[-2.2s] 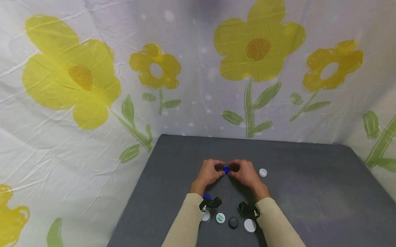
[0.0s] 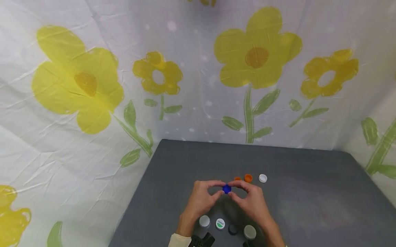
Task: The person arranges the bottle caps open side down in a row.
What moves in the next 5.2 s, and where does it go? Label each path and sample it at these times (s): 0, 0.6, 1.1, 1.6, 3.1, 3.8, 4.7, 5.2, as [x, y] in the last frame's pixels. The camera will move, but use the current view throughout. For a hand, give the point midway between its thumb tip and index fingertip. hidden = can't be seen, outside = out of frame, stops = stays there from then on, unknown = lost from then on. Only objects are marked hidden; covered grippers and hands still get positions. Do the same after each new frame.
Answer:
small blue bottle cap: [227, 189] [227, 190] [225, 187] [222, 186] [222, 197] [221, 205] stops
left hand: [222, 188] [221, 190] [221, 187] [217, 185] [219, 196] [218, 202] [222, 177] [229, 171]
right hand: [225, 188] [226, 189] [226, 187] [222, 187] [221, 199] [220, 206] [233, 180] [237, 171]

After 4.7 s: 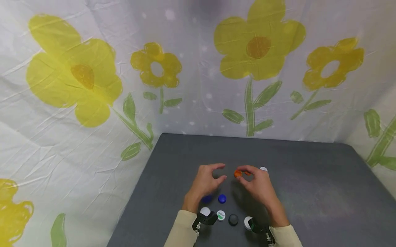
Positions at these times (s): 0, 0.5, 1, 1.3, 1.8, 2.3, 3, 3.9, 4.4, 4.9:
left hand: [222, 171] [229, 165] [231, 168] [233, 169] [234, 171] [234, 170] [234, 169] [229, 175] [228, 178] [226, 177]
right hand: [233, 174] [237, 165] [237, 167] [237, 168] [235, 172] [236, 171] [237, 170] [233, 175] stops

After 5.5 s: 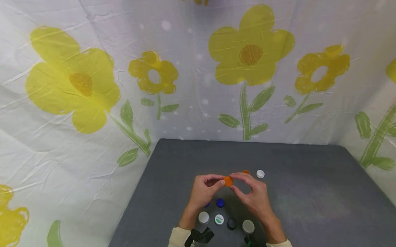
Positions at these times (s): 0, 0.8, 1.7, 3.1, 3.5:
orange bottle cap: [228, 181] [234, 183] [234, 199] [233, 203] [233, 203]
left hand: [222, 180] [229, 183] [230, 197] [238, 169] [240, 166]
right hand: [227, 181] [233, 183] [232, 199] [249, 170] [248, 165]

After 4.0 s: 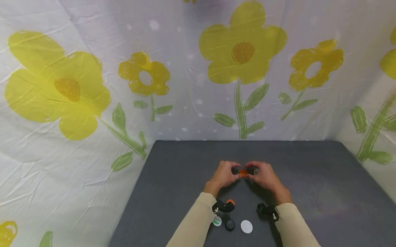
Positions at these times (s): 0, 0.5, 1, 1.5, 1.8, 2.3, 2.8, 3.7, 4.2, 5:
orange bottle cap: [243, 174] [243, 173] [243, 173] [243, 171] [243, 173] [239, 180] [236, 186] [231, 184] [231, 186] [242, 193]
left hand: [237, 170] [239, 172] [238, 171] [238, 170] [238, 172] [234, 179] [229, 185] [225, 183] [225, 183] [237, 192]
right hand: [242, 170] [240, 172] [241, 171] [242, 171] [241, 173] [237, 179] [234, 186] [232, 183] [230, 185] [240, 192]

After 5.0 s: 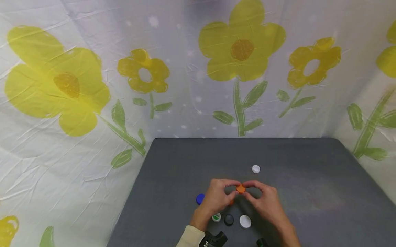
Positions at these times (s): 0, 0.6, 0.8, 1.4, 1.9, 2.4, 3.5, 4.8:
orange bottle cap: [241, 189] [242, 197] [242, 199] stops
left hand: [236, 188] [238, 194] [238, 196] [238, 197] [236, 178] [241, 165] [252, 167] [251, 167]
right hand: [239, 188] [241, 195] [241, 197] [241, 199] [247, 184] [252, 168] stops

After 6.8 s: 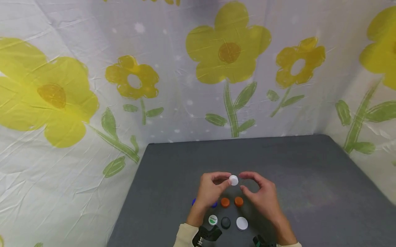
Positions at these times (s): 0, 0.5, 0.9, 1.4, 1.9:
small white bottle cap: [233, 180] [234, 184] [241, 181] [252, 186] [254, 197]
left hand: [229, 178] [228, 181] [235, 179] [247, 185] [250, 195]
right hand: [236, 180] [233, 184] [241, 182] [251, 186] [253, 199]

